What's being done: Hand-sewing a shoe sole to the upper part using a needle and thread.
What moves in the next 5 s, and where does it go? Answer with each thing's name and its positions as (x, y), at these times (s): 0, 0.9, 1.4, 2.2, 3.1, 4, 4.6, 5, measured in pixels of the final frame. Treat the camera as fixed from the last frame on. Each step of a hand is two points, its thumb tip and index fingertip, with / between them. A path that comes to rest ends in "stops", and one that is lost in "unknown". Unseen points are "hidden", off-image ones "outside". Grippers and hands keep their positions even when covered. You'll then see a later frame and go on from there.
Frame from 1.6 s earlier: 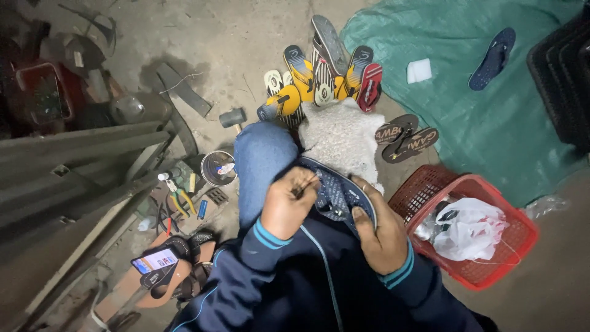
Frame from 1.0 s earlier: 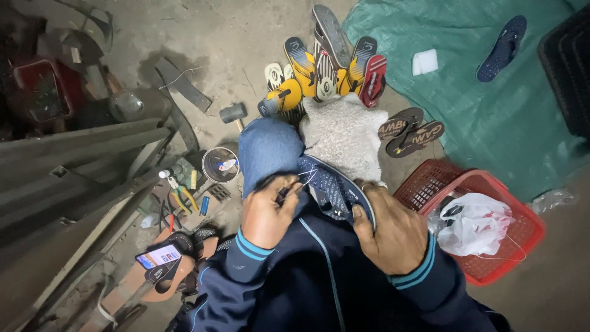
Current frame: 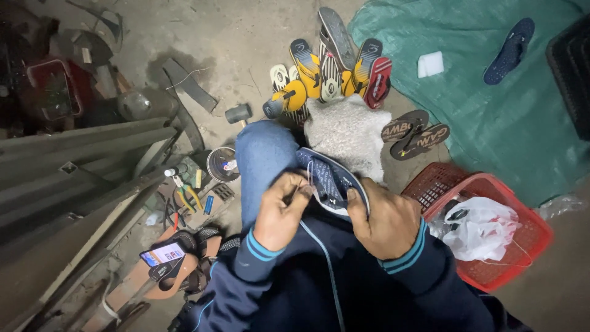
navy blue flip-flop: (334, 182) (331, 188) (340, 181) (375, 185) (373, 194) (302, 231) (293, 227) (246, 226)
sewing awl needle: (297, 190) (293, 194) (301, 192) (299, 196) (325, 195) (270, 216) (257, 206) (225, 206)
white thread: (311, 175) (376, 185) (359, 180) (328, 170) (337, 176) (438, 231) (438, 231) (420, 190)
left hand: (308, 192)/(312, 192) (310, 195)/(311, 193) (314, 187)/(314, 189) (301, 215)/(301, 195) (326, 208)/(336, 184) (276, 223)/(290, 207) (273, 209)/(280, 196) (239, 207)/(247, 199)
right hand: (353, 190)/(360, 203) (382, 225)/(377, 173) (369, 192)/(373, 206) (413, 194)/(392, 197) (403, 203)/(389, 209) (303, 262)/(316, 224) (295, 262)/(307, 219) (429, 193)/(443, 200)

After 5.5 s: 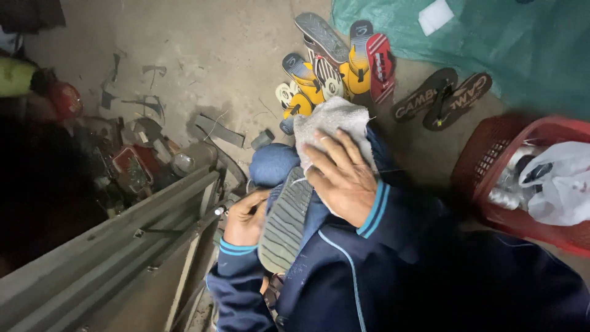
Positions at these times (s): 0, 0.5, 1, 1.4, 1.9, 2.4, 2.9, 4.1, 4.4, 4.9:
navy blue flip-flop: (285, 219) (286, 211) (290, 219) (305, 209) (298, 194) (300, 191) (304, 195) (308, 196) (309, 187) (326, 159)
sewing awl needle: (255, 207) (253, 202) (259, 204) (265, 197) (273, 187) (281, 177) (283, 178) (277, 208) (285, 209) (282, 188)
white thread: (301, 180) (321, 160) (310, 170) (282, 179) (282, 161) (296, 158) (299, 162) (274, 183) (279, 180) (280, 156)
left hand: (273, 205)/(276, 195) (265, 193)/(279, 189) (269, 202)/(280, 192) (286, 189)/(296, 182) (274, 178)/(282, 175) (281, 178)/(284, 173) (285, 180)/(285, 175) (288, 203)/(289, 195) (299, 199)/(306, 190) (298, 176)/(292, 180)
right hand: (308, 171)/(306, 165) (367, 197)/(381, 191) (446, 226)/(450, 199) outside (318, 175)/(315, 171) (318, 168)/(311, 161) (325, 171)/(307, 142) (378, 193)/(395, 205) (313, 261)/(320, 179) (348, 164)/(370, 176)

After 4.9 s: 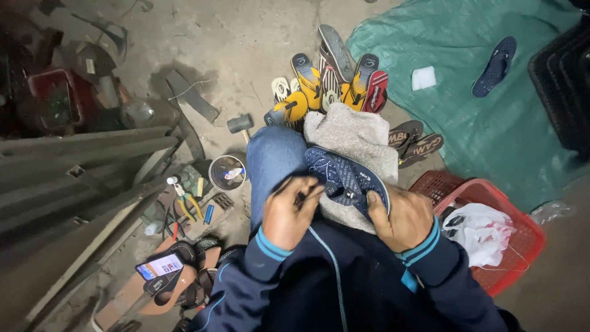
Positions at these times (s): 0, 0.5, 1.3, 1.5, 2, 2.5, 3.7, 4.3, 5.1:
navy blue flip-flop: (347, 182) (346, 182) (347, 182) (348, 183) (339, 198) (348, 187) (366, 191) (323, 224) (309, 229)
sewing awl needle: (301, 196) (296, 197) (306, 181) (307, 185) (300, 203) (302, 200) (325, 196) (280, 223) (272, 215)
white thread: (322, 166) (318, 174) (322, 171) (327, 178) (422, 175) (322, 178) (329, 176) (369, 196) (371, 203)
left hand: (322, 190)/(314, 192) (316, 197)/(309, 203) (313, 165)/(315, 166) (316, 179)/(318, 178) (319, 199)/(319, 196) (321, 197)/(321, 192) (326, 208)/(335, 186) (290, 224)/(305, 207) (289, 211)/(295, 203)
right hand: (371, 193)/(382, 210) (373, 186)/(393, 217) (369, 191)/(388, 220) (366, 193)/(387, 217) (493, 160)/(489, 191) (367, 202)/(367, 181) (397, 197)/(384, 189) (328, 255)/(344, 216) (311, 297)/(334, 217)

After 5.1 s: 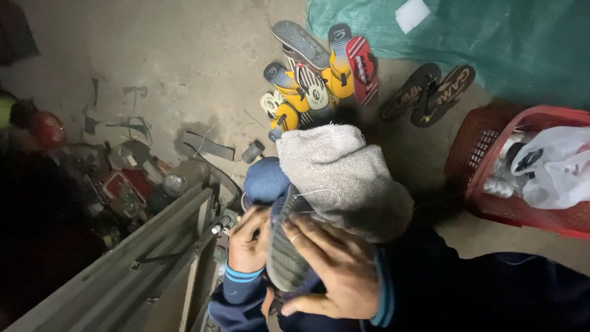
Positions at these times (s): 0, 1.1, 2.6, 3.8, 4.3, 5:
navy blue flip-flop: (286, 238) (292, 229) (286, 237) (299, 194) (291, 205) (297, 195)
sewing awl needle: (259, 231) hidden (260, 234) (255, 223) (228, 246) (286, 184)
white thread: (326, 196) (293, 193) hidden (275, 196) (312, 186) (286, 172)
left hand: (275, 221)/(278, 212) (265, 209)/(274, 216) (271, 221)/(271, 229) (257, 229)/(257, 230) (240, 249)/(235, 257) (287, 190)/(283, 183)
right hand: (281, 313)/(290, 225) (306, 203)/(297, 200) (277, 244)/(265, 200) (320, 206)/(289, 189) (333, 204)/(342, 193) (302, 223)/(297, 175)

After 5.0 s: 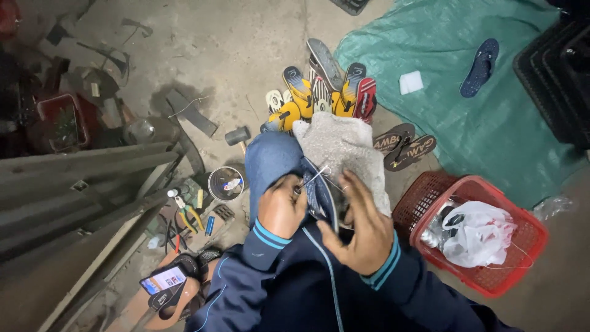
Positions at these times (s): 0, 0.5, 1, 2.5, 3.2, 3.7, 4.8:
navy blue flip-flop: (320, 196) (325, 194) (332, 189) (342, 190) (337, 188) (334, 189) (330, 199)
sewing awl needle: (302, 185) (277, 209) (273, 198) (291, 194) (299, 190) (295, 190) (300, 201)
white thread: (318, 172) (338, 185) (295, 177) (318, 187) (315, 173) (310, 176) (402, 176)
left hand: (302, 191)/(299, 184) (274, 213)/(275, 229) (285, 192)/(285, 188) (310, 187)/(316, 179) (308, 182)/(304, 182) (310, 181)/(302, 182) (316, 208)/(316, 207)
right hand: (321, 221)/(348, 174) (328, 215)/(349, 169) (348, 197)/(363, 213) (375, 186)/(388, 219) (360, 192)/(381, 223) (362, 189)/(382, 223) (475, 162)/(466, 185)

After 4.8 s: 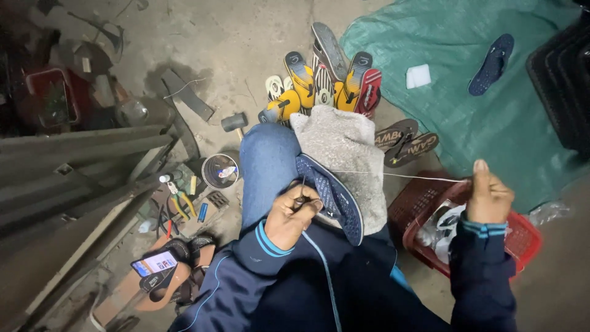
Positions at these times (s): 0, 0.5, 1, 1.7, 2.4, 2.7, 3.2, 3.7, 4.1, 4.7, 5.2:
navy blue flip-flop: (333, 198) (337, 194) (353, 196) (356, 196) (312, 237) (312, 241) (304, 242) (305, 233) (312, 232) (310, 230) (304, 234)
sewing awl needle: (301, 198) (296, 202) (320, 206) (323, 203) (278, 236) (281, 235) (268, 227) (275, 223) (281, 219) (291, 212) (281, 218)
white thread: (406, 176) (318, 190) (336, 186) (334, 187) (361, 203) (361, 212) (352, 217) (335, 201) (336, 207) (322, 203) (330, 205)
left hand: (318, 206)/(318, 206) (313, 207)/(313, 206) (320, 230)/(318, 200) (322, 217)/(331, 194) (286, 239)/(299, 222) (291, 235)/(306, 222) (283, 232)/(291, 224) (287, 218)/(292, 211) (299, 207)/(300, 213) (296, 207)/(291, 217) (296, 211)/(290, 223)
right hand: (482, 167)/(471, 190) (354, 219)/(359, 196) (395, 202)/(383, 216) (398, 202)/(381, 209) (317, 278)/(328, 232) (312, 281)/(328, 239) (305, 281)/(317, 245) (339, 205)/(348, 189) (355, 250)/(346, 252) (323, 211)/(322, 201) (336, 213)/(332, 182)

